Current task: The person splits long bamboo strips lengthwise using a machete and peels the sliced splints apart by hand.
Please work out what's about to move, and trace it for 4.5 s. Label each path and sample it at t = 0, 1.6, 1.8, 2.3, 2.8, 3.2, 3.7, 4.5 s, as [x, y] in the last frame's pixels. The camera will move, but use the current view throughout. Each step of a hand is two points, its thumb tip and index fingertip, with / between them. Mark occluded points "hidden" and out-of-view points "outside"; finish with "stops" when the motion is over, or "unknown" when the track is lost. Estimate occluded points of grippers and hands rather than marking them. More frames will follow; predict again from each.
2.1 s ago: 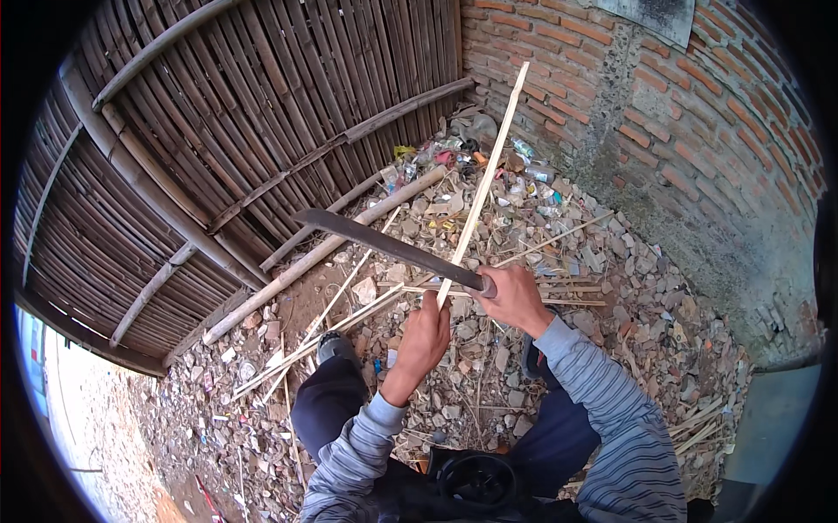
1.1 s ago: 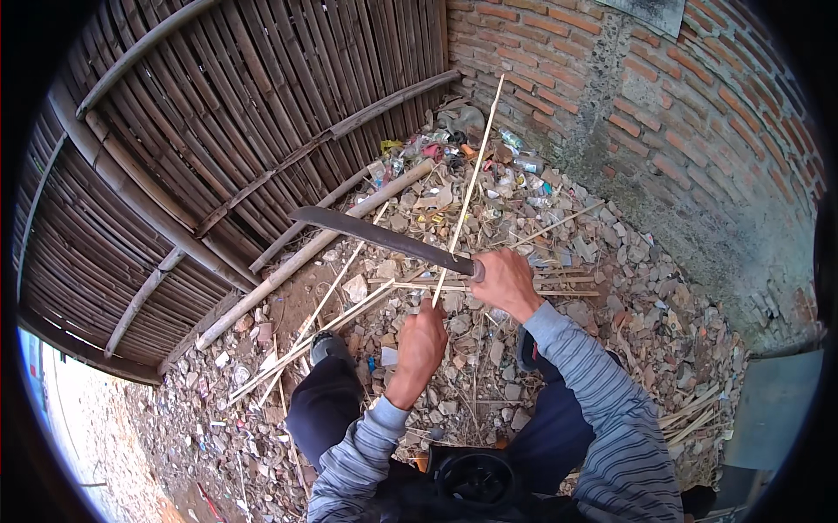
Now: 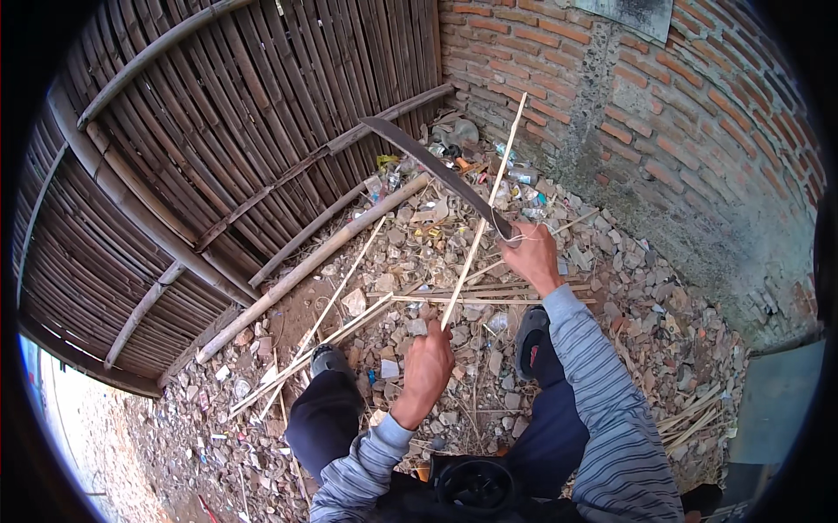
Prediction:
machete: [448, 175] [393, 267] [376, 292] [373, 301] [372, 308] [378, 287] [396, 262] [400, 301]
long pale bamboo strip: [486, 216] [461, 197] [463, 195] [462, 196] [463, 198] [473, 199] [480, 203] [486, 207]
left hand: [444, 331]/[438, 334] [437, 320]/[423, 330] [446, 332]/[426, 334] [448, 336]/[425, 336] [447, 338]/[423, 341] [451, 340]/[428, 345] [454, 343]/[430, 346] [461, 340]/[432, 348]
right hand: [502, 244]/[505, 235] [474, 296]/[475, 289] [463, 309]/[463, 302] [465, 303]/[465, 300] [463, 307]/[464, 299] [470, 300]/[469, 294] [479, 288]/[476, 280] [484, 292]/[480, 279]

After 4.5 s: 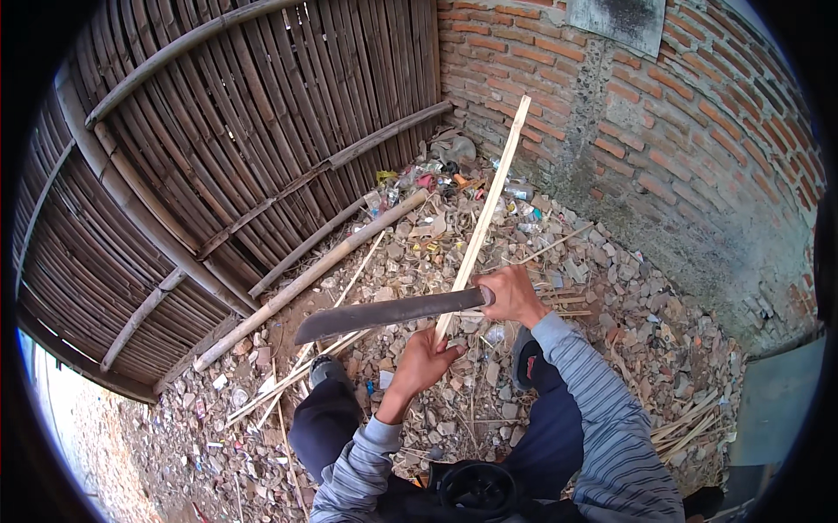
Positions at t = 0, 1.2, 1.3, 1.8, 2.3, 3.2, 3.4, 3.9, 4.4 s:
machete: [402, 310] [374, 323] [376, 325] [458, 197] [406, 261] [388, 304] [386, 302] [387, 297] [393, 285]
long pale bamboo strip: [484, 220] [464, 220] [467, 221] [478, 230] [472, 213] [469, 221] [466, 221] [469, 218] [463, 221]
left hand: [461, 347]/[433, 354] [447, 345]/[431, 344] [447, 344]/[432, 341] [449, 349]/[428, 356] [438, 326]/[440, 338] [437, 332]/[433, 337] stops
right hand: [483, 301]/[479, 289] [455, 328]/[458, 326] [456, 326]/[459, 323] [496, 264]/[498, 260] [478, 298]/[477, 289] [468, 315]/[467, 312] [469, 311]/[468, 308] [467, 314]/[465, 308] [470, 303]/[469, 297]

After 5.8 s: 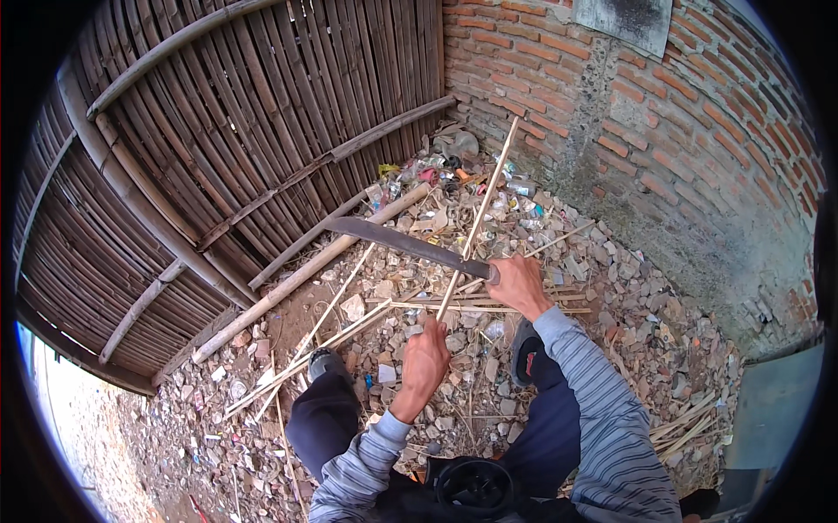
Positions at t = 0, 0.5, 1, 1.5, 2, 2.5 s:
machete: [419, 247] [429, 243] [443, 231] [408, 302] [453, 228] [505, 191]
long pale bamboo strip: [479, 218] [479, 226] [497, 234] [489, 232] [497, 240] [507, 252]
left hand: [443, 326]/[438, 330] [447, 329]/[440, 332] [457, 333]/[449, 335] [449, 332]/[442, 336] [458, 334]/[450, 338] [463, 347]/[456, 348]
right hand: [491, 284]/[492, 278] [499, 276]/[499, 271] [507, 274]/[507, 267] [485, 308]/[484, 299] [514, 269]/[516, 266] [542, 245]/[545, 246]

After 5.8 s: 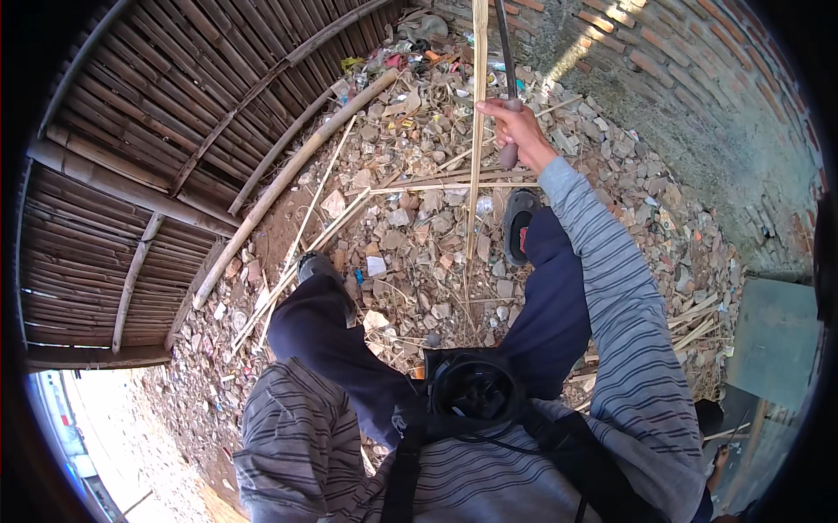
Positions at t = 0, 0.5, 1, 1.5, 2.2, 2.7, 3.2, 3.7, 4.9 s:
machete: [507, 59] [505, 61] [509, 25] [527, 69] [382, 84] [406, 121] [501, 24] [398, 132] [384, 175]
long pale bamboo strip: [479, 118] [477, 117] [469, 87] [460, 101] [388, 152] [370, 148] [359, 98] [395, 125] [320, 220]
right hand: [479, 109]/[482, 109] [477, 108]/[482, 109] [472, 90]/[475, 95] [458, 128]/[455, 136] [450, 146]/[462, 154] [446, 153]/[461, 176] [468, 124]/[463, 134] [440, 185]/[429, 223] [418, 222]/[417, 259]

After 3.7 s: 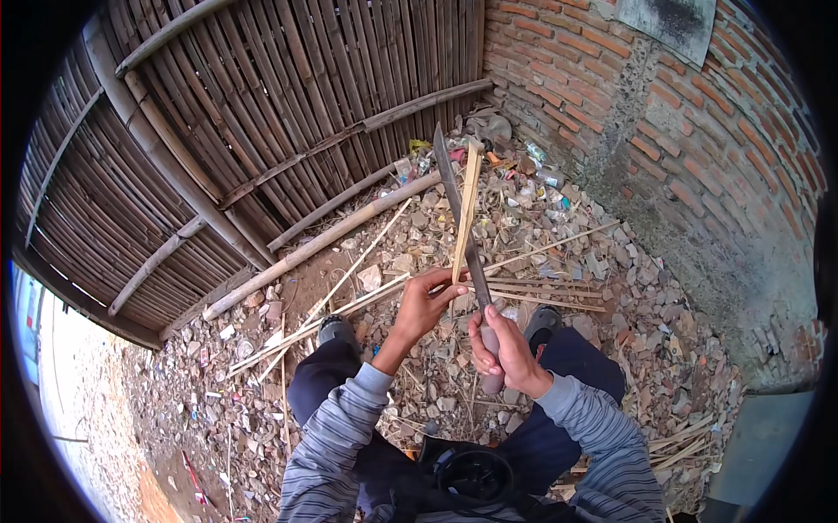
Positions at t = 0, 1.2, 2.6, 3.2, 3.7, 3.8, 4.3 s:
machete: [469, 248] [444, 280] [402, 326] [402, 318] [393, 312] [400, 321] [402, 310]
long pale bamboo strip: [462, 235] [398, 318] [381, 304] [372, 300] stops
left hand: [465, 288]/[464, 275] [381, 329]/[392, 288] [325, 283]/[352, 288] [322, 263]/[351, 279] [322, 242]/[342, 280] [323, 243]/[340, 281] [332, 255]/[347, 292]
right hand: [493, 305]/[474, 334] [464, 330]/[452, 360] [420, 352]/[430, 384] [412, 374]/[423, 376] [400, 372]/[408, 381] stops

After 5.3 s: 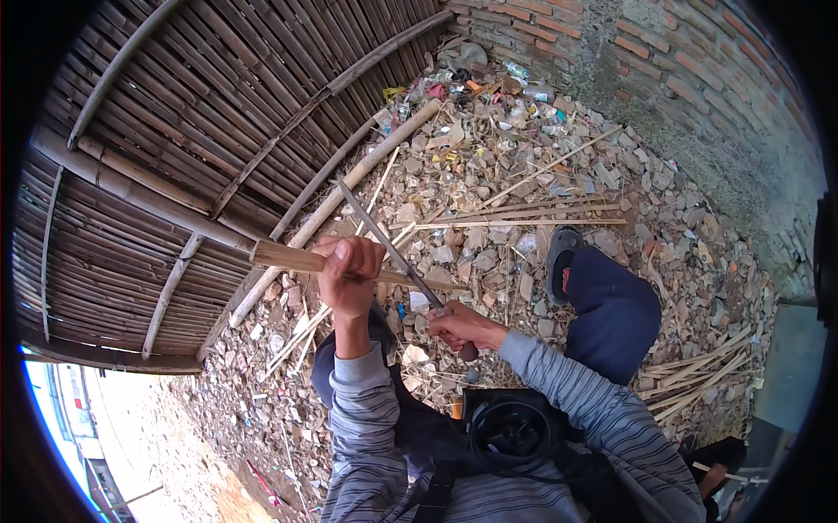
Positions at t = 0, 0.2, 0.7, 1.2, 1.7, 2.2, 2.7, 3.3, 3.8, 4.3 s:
machete: [399, 259] [428, 276] [440, 282] [401, 258] [392, 257] [392, 258] [424, 280] [434, 289] [441, 287] [452, 275]
long pale bamboo strip: [364, 273] [370, 273] [369, 274] [359, 263] [339, 254] [339, 258] [352, 261] [353, 261] [351, 258] [332, 283]
left hand: [338, 244]/[341, 277] [345, 242]/[345, 275] [344, 245]/[344, 277] [303, 223]/[341, 248] [300, 248]/[347, 253] [283, 243]/[332, 260] [288, 241]/[334, 262] [288, 241]/[334, 262] [282, 244]/[329, 263] [264, 271]/[305, 295]
right hand: [431, 330]/[444, 333] [448, 334]/[457, 334] [457, 333]/[464, 334] [420, 326]/[430, 330] [406, 333]/[417, 339] [411, 329]/[421, 337] [433, 338]/[441, 339] [442, 335]/[449, 336] [451, 338]/[457, 339] [454, 314]/[462, 326]

